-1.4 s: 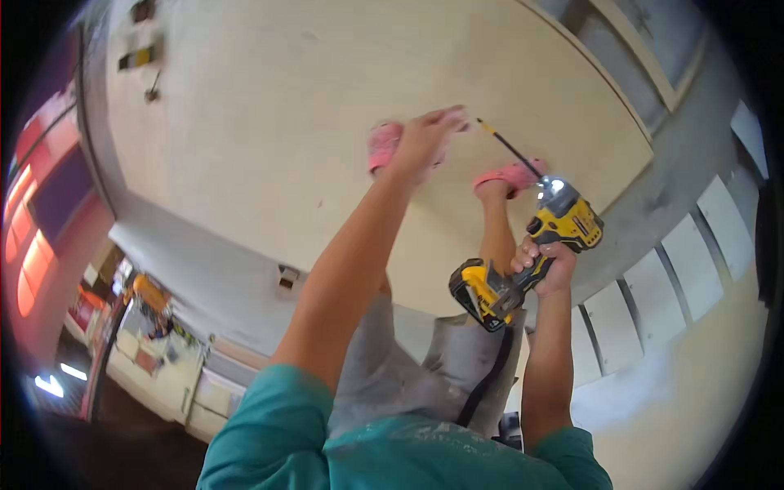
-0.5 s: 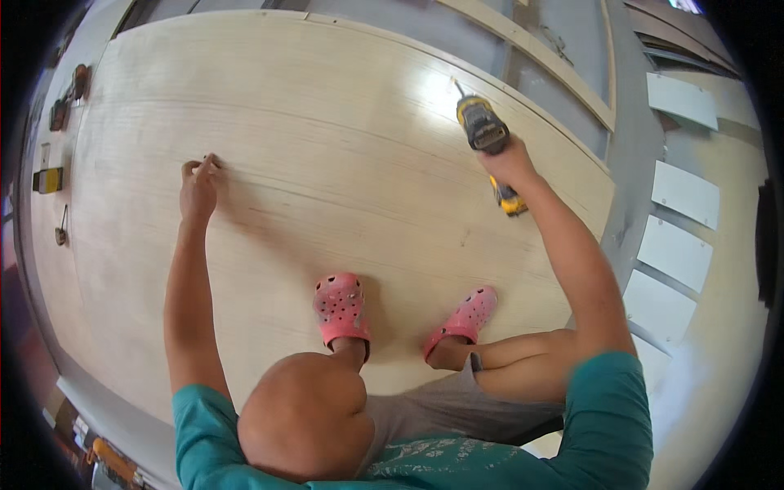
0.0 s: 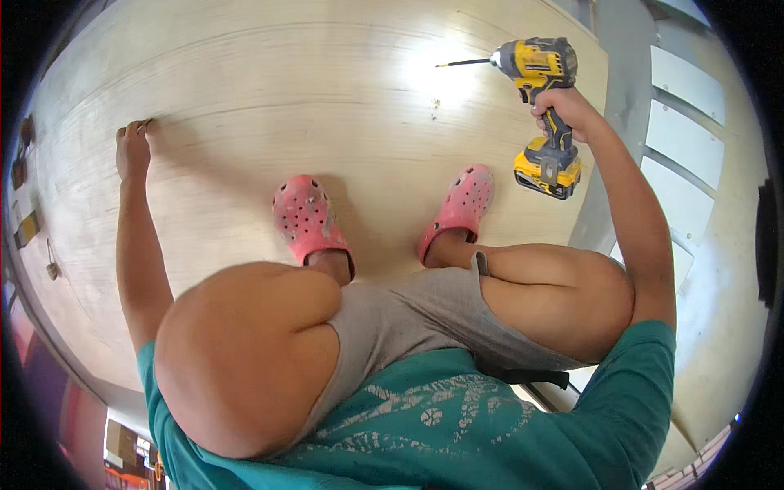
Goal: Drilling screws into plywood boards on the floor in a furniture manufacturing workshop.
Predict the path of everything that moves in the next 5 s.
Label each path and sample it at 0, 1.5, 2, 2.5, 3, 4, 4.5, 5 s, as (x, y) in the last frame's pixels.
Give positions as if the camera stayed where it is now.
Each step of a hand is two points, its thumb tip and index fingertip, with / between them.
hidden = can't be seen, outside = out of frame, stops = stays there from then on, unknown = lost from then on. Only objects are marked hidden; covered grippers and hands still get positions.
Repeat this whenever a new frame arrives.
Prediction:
yellow and black cordless impact driver: (544, 98) (483, 115) (522, 118) (499, 132) (459, 183) (488, 447) (404, 489) (428, 487)
black screw: (146, 122) hidden hidden hidden outside (716, 332) outside outside
small handful of black screws: hidden hidden hidden hidden hidden (333, 342) (310, 418) (344, 425)
right hand: (538, 108)/(535, 106) (498, 128)/(495, 100) (516, 135)/(510, 111) (506, 156)/(500, 141) (471, 216)/(482, 174) (498, 441)/(472, 425) outside outside/(416, 489)

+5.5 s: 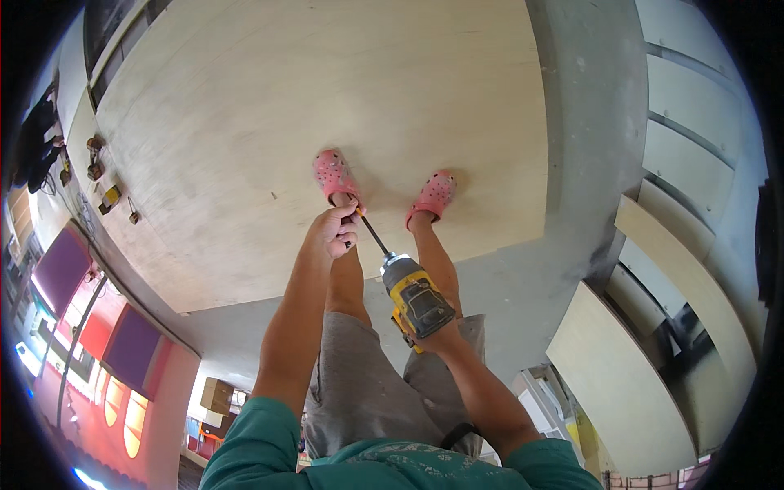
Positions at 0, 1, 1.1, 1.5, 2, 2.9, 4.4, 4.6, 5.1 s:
yellow and black cordless impact driver: (416, 299) (386, 213) (387, 212) (386, 211) (390, 200) (417, 202) (391, 191) (386, 189) (417, 193)
black screw: (353, 201) (376, 155) (374, 157) (366, 152) (368, 154) (395, 154) (369, 153) hidden hidden
left hand: (353, 200)/(357, 209) (378, 160)/(379, 162) (376, 162)/(377, 164) (352, 189)/(364, 199) (370, 180)/(365, 187) (381, 172)/(378, 179) (371, 172)/(366, 180) (367, 169)/(362, 179) (375, 189)/(377, 190)
right hand: (403, 317)/(401, 300) (375, 225)/(381, 210) (375, 225)/(381, 210) (376, 220)/(382, 205) (377, 223)/(391, 206) (411, 211)/(416, 209) (380, 212)/(390, 195) (372, 212)/(385, 194) (397, 202)/(405, 192)

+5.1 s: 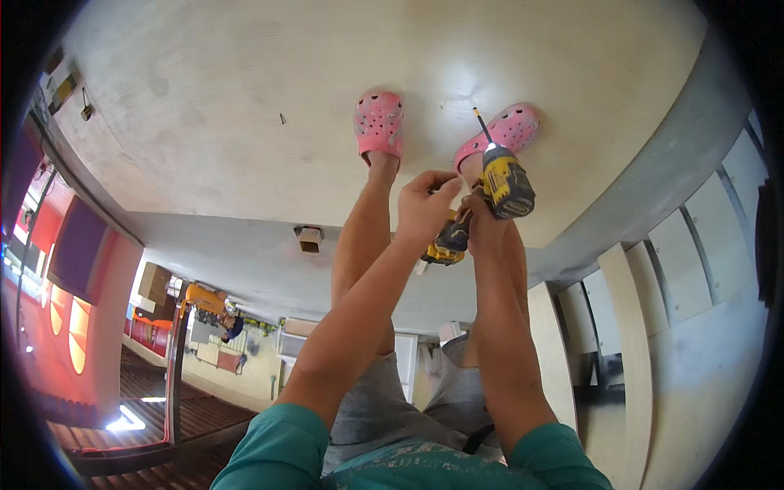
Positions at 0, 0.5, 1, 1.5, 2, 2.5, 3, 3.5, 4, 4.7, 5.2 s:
yellow and black cordless impact driver: (492, 196) (581, 230) (606, 203) (549, 229) (540, 222) (538, 216) (528, 234) (519, 235) (542, 256) (427, 255) (269, 207)
black screw: (282, 119) (282, 119) (282, 119) (282, 119) (282, 119) (282, 119) (282, 119) (382, 82) (303, 83) (154, 115) hidden
small handful of black screws: hidden (414, 298) hidden hidden hidden hidden (393, 120) hidden hidden hidden hidden
left hand: (460, 184)/(457, 178) (430, 275)/(427, 287) (457, 282)/(447, 293) (384, 212)/(377, 221) (339, 123)/(336, 127) (365, 123)/(363, 125) (380, 102)/(392, 101) (392, 86)/(380, 88) (370, 162)/(368, 168) (152, 118)/(155, 132) (99, 70)/(106, 69)
right hand: (467, 196)/(477, 184) (586, 217)/(585, 216) (614, 195)/(612, 195) (557, 222)/(551, 208) (537, 213)/(534, 203) (526, 213)/(528, 209) (517, 240)/(513, 216) (519, 236)/(506, 213) (542, 257)/(534, 229) (415, 260)/(402, 200) (255, 218)/(265, 159)

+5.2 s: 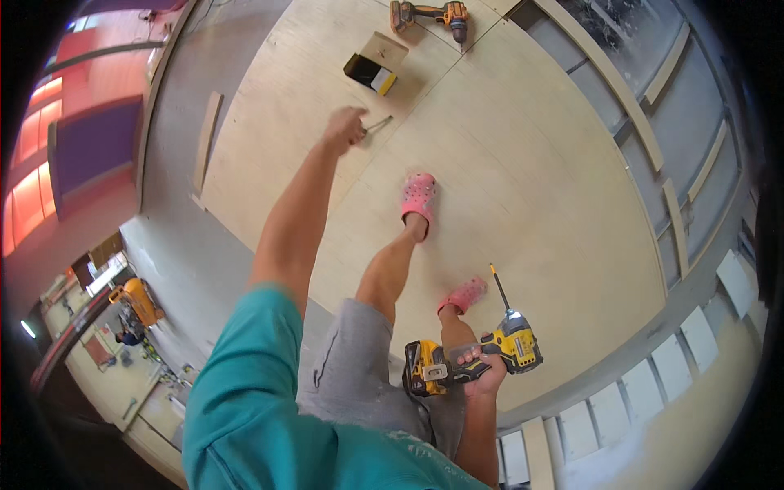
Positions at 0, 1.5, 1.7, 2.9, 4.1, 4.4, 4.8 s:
yellow and black cordless impact driver: (488, 355) (444, 352) (461, 339) (539, 264) (542, 221) (538, 222) (541, 212)
black screw: hidden (542, 278) (549, 253) (582, 201) (559, 176) (574, 171) (578, 165)
left hand: (366, 113)/(368, 121) (506, 247)/(505, 250) (509, 229)/(508, 233) (540, 196)/(540, 200) (525, 186)/(523, 193) (526, 191)/(522, 193) (555, 191)/(540, 195)
right hand: (484, 357)/(485, 337) (419, 346)/(443, 330) (436, 337)/(459, 318) (529, 264)/(532, 256) (534, 220)/(538, 218) (530, 220)/(537, 217) (532, 212)/(540, 210)

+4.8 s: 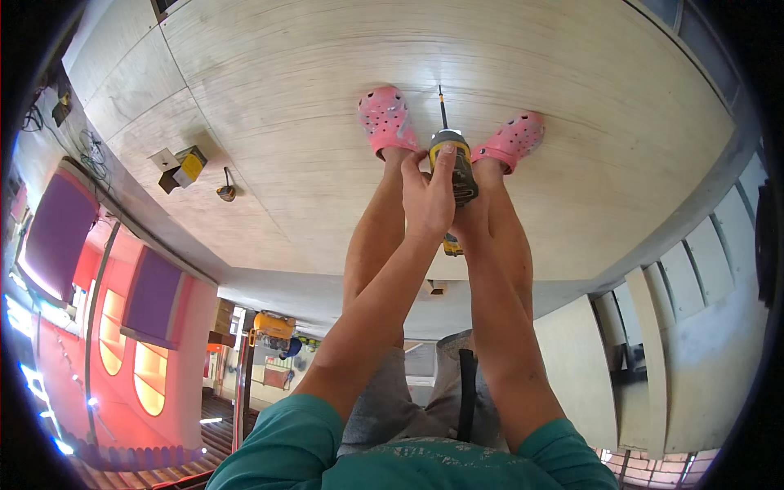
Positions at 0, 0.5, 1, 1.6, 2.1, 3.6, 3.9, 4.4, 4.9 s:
yellow and black cordless impact driver: (452, 171) (456, 163) (453, 158) (454, 156) (455, 152) (470, 366) (452, 368) (439, 371) (456, 366)
black screw: hidden hidden hidden hidden hidden (434, 268) (421, 277) (412, 286) (429, 292)
left hand: (439, 150)/(431, 154) (449, 145)/(424, 125) (451, 140)/(416, 119) (448, 135)/(412, 116) (443, 129)/(407, 107) (436, 274)/(438, 272) (419, 279)/(425, 279) (414, 287)/(417, 287) (426, 287)/(425, 287)
right hand: (431, 191)/(449, 168) (432, 184)/(451, 160) (433, 179)/(450, 157) (434, 176)/(446, 158) (437, 170)/(452, 155) (450, 378)/(455, 368) (434, 379)/(439, 373) (426, 377)/(430, 374) (442, 374)/(446, 369)

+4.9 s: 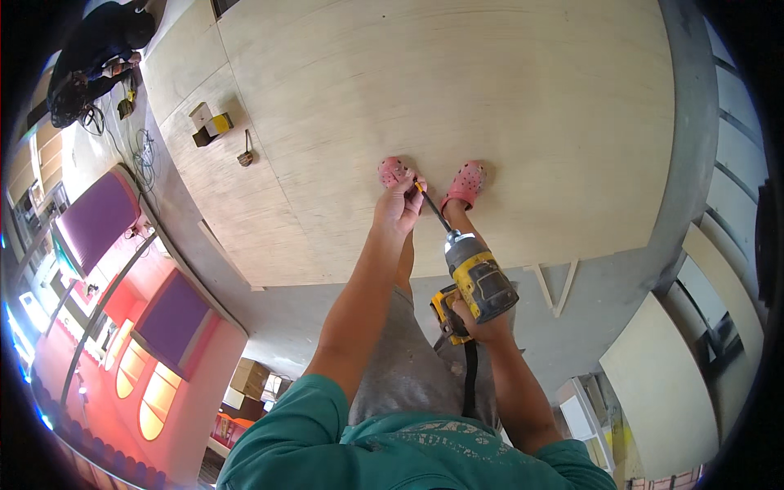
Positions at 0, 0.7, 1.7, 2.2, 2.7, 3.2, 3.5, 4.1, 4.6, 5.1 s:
yellow and black cordless impact driver: (474, 282) (440, 236) (430, 208) (430, 203) (430, 197) (429, 196) (429, 195) (432, 226) (527, 286) (613, 279)
black screw: (413, 179) (422, 169) (417, 159) (417, 158) (417, 158) hidden hidden hidden hidden hidden
small handful of black screws: (408, 194) (412, 165) (395, 176) (403, 190) (405, 187) (402, 186) (402, 184) (401, 194) (399, 209) (600, 132)
left hand: (407, 170)/(407, 172) (421, 170)/(422, 173) (405, 177)/(409, 186) (418, 183)/(414, 194) (418, 181)/(414, 190) (416, 182)/(412, 190) (417, 180)/(413, 189) (377, 216)/(382, 203) (403, 181)/(413, 183) (598, 138)/(601, 144)
right hand: (456, 302)/(460, 290) (429, 254)/(432, 238) (419, 218)/(424, 207) unknown

